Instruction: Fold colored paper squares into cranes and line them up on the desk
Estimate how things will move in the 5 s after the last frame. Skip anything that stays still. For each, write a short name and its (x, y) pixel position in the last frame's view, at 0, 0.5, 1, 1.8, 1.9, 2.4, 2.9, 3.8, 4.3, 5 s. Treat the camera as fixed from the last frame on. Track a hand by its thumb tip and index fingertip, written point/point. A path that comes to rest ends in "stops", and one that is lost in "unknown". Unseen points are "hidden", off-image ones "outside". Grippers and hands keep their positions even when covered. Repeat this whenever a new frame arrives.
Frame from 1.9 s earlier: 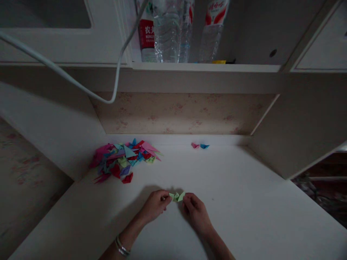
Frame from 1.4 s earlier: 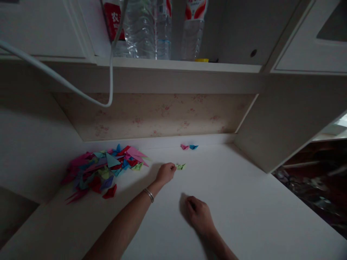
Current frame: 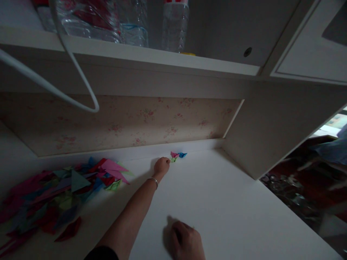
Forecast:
left hand: (169, 161)/(170, 163) (173, 162)/(173, 164) (174, 163)/(173, 159) (178, 162)/(181, 154) (177, 162)/(180, 153) (173, 160)/(174, 157) (183, 160)/(187, 156) (178, 164)/(180, 165) (121, 255)/(128, 248) outside
right hand: (174, 230)/(171, 234) (174, 231)/(171, 234) (173, 231)/(171, 234) (173, 230)/(171, 235) (173, 230)/(171, 234) (174, 230)/(171, 235) (173, 232)/(172, 234) (174, 230)/(171, 234) (172, 230)/(170, 233) (168, 236)/(169, 232)

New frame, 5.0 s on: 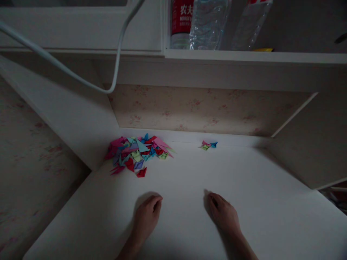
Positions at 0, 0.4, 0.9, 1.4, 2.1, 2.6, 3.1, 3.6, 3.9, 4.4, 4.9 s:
light blue folded paper: (142, 147) (142, 147) (142, 147) (140, 145) (176, 181) (187, 191) (190, 195) stops
left hand: (159, 201)/(163, 199) (159, 201)/(165, 200) (159, 201)/(163, 200) (158, 200)/(162, 201) (158, 192)/(162, 190) (184, 198)/(185, 208) (185, 203)/(186, 211) stops
right hand: (209, 197)/(207, 197) (204, 193)/(202, 194) (152, 163)/(151, 159) (143, 157)/(141, 150) (181, 176)/(185, 168) (193, 202)/(193, 194) (190, 206)/(188, 215) stops

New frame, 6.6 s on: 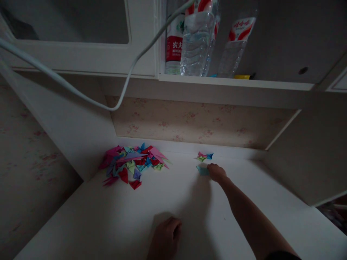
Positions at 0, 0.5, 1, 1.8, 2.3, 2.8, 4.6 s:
light green paper crane: (158, 167) (158, 167) (158, 167) (158, 167) (158, 167) (158, 167) (184, 210)
left hand: (177, 227)/(183, 227) (178, 227)/(183, 225) (178, 226)/(184, 226) (178, 226)/(183, 226) (174, 232)/(181, 227) (174, 232)/(182, 226) (177, 209)/(179, 202)
right hand: (211, 171)/(208, 170) (211, 170)/(208, 169) (211, 168)/(210, 167) (206, 178)/(204, 174) (175, 226)/(173, 230) (177, 225)/(173, 229) (192, 212)/(186, 209)

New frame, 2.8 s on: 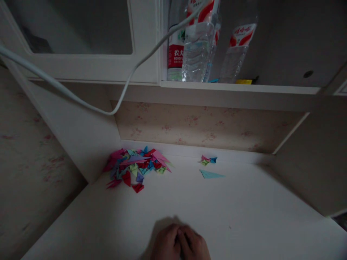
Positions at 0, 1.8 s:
light green paper crane: (161, 170) (186, 216)
left hand: (177, 239)/(185, 233) (179, 215)/(181, 208)
right hand: (179, 232)/(175, 236) (195, 219)/(188, 215)

